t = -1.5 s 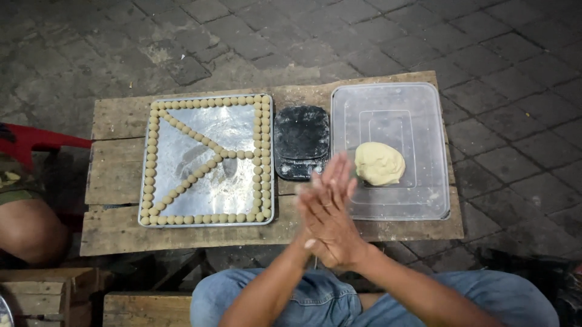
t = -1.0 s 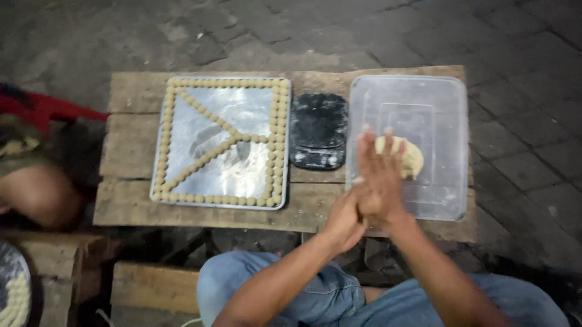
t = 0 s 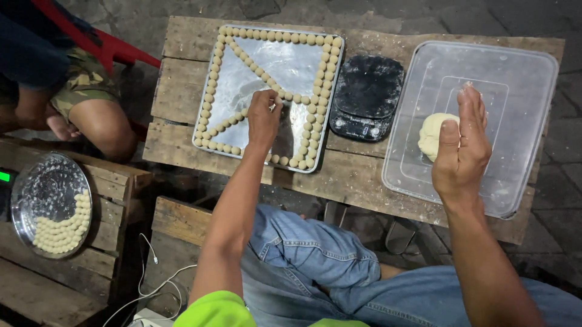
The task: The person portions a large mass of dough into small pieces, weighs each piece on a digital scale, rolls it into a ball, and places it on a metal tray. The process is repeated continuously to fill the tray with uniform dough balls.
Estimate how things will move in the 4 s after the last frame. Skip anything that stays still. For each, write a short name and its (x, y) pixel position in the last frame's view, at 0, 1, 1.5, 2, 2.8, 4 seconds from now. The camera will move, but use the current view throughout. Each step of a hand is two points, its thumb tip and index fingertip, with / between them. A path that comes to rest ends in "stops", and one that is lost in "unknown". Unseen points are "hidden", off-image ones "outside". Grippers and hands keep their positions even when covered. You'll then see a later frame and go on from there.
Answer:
small dough ball: hidden hidden hidden hidden (477, 153) (381, 89)
left hand: (279, 104)/(276, 94) (279, 107)/(277, 97) (283, 107)/(281, 97) (429, 177)/(458, 144) (451, 168)/(472, 140) (352, 107)/(342, 94)
right hand: (451, 123)/(461, 94) (466, 115)/(485, 92) (509, 151)/(516, 137) (453, 164)/(473, 156) (493, 158)/(500, 148) (499, 142)/(503, 132)

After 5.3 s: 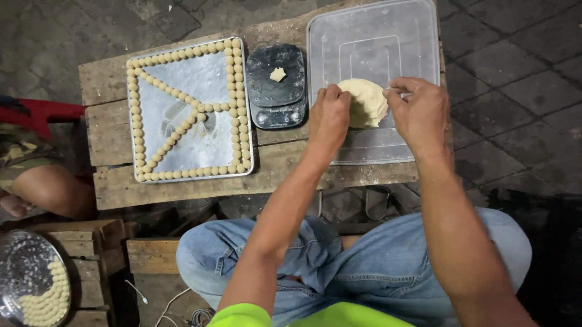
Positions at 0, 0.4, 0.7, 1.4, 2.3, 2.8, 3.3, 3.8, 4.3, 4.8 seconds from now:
small dough ball: (277, 74) (277, 74) (277, 74) (279, 75) (323, 126) (324, 126) (315, 124) (325, 128) (318, 129) hidden
left hand: (349, 101)/(346, 99) (338, 93)/(335, 89) (278, 72)/(275, 69) (282, 84)/(273, 68) (321, 133)/(317, 121) (311, 120)/(316, 120) (313, 123)/(316, 120) (315, 125)/(324, 125) (313, 119)/(321, 120) (312, 119)/(323, 120)
right hand: (389, 95)/(392, 85) (389, 96)/(392, 86) (385, 97)/(386, 86) (382, 97)/(382, 87) (328, 123)/(331, 117) (329, 128)/(329, 116) (317, 131)/(316, 126) (329, 129)/(332, 120) (316, 134)/(318, 128) (324, 131)/(327, 123)

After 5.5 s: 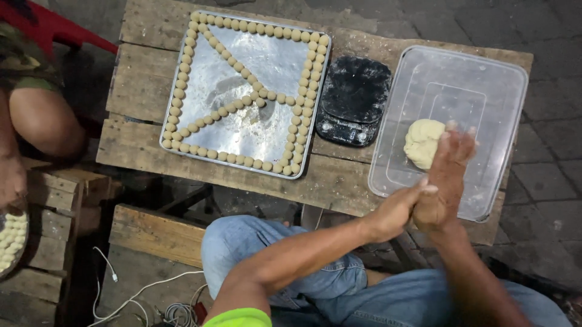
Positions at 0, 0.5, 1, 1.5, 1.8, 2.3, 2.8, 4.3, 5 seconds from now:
small dough ball: hidden hidden (412, 191) (358, 141) (266, 100) (269, 102) stops
small dough piece: hidden hidden hidden hidden hidden hidden hidden (463, 158) (377, 100)
left hand: (437, 179)/(446, 184) (397, 153)/(433, 144) (420, 165)/(442, 181) (371, 147)/(375, 140) (275, 103)/(270, 88) (271, 110)/(266, 96) (265, 110)/(258, 99) (444, 179)/(454, 143) (378, 102)/(374, 98)
right hand: (417, 191)/(426, 150) (415, 177)/(420, 158) (404, 198)/(443, 149) (456, 161)/(478, 124) (459, 153)/(474, 122) (460, 150)/(472, 122) (469, 144)/(486, 122) (468, 152)/(469, 145) (473, 146)/(476, 136)

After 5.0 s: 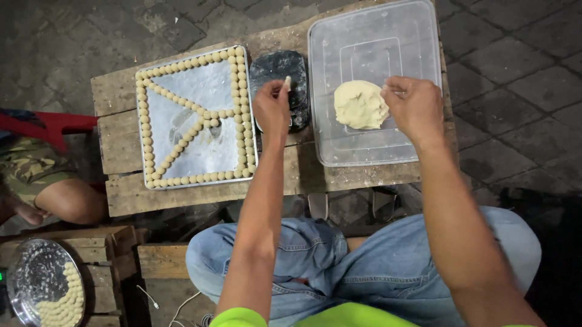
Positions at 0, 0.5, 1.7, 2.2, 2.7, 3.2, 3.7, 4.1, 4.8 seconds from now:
small dough piece: (287, 84) (280, 85) (280, 84) (276, 86) (276, 86) (280, 83) (309, 132) (318, 123) (316, 127)
left hand: (288, 85)/(285, 83) (351, 116)/(353, 91) (283, 87)/(280, 86) (259, 91)/(249, 78) (250, 89)/(244, 78) (279, 86)/(276, 81) (308, 135)/(305, 127) (310, 126)/(311, 117) (304, 128)/(308, 123)
right hand: (386, 91)/(388, 80) (376, 107)/(379, 94) (357, 88)/(357, 86) (360, 88)/(363, 84) (358, 87)/(359, 84) (352, 92)/(354, 87) (317, 130)/(316, 125) (320, 128)/(326, 115) (320, 133)/(326, 116)

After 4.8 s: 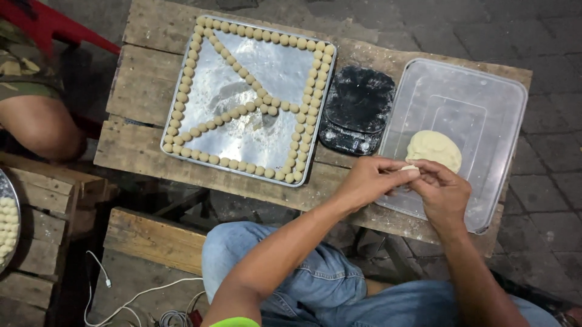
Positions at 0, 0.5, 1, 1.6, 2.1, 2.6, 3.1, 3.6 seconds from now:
small dough piece: (409, 169) (406, 163) (407, 169) hidden hidden hidden hidden (397, 204)
left hand: (415, 171)/(410, 164) (403, 165)/(400, 152) (404, 162)/(403, 165) (404, 163)/(429, 165) (379, 186)/(393, 189) (386, 193)/(404, 154) (400, 171)/(409, 170) (399, 181)/(409, 183)
right hand: (405, 175)/(417, 161) (408, 168)/(416, 158) (408, 174)/(418, 158) (401, 208)/(409, 152) (384, 220)/(390, 172) (420, 195)/(423, 145) (388, 202)/(395, 146) (404, 195)/(425, 145)

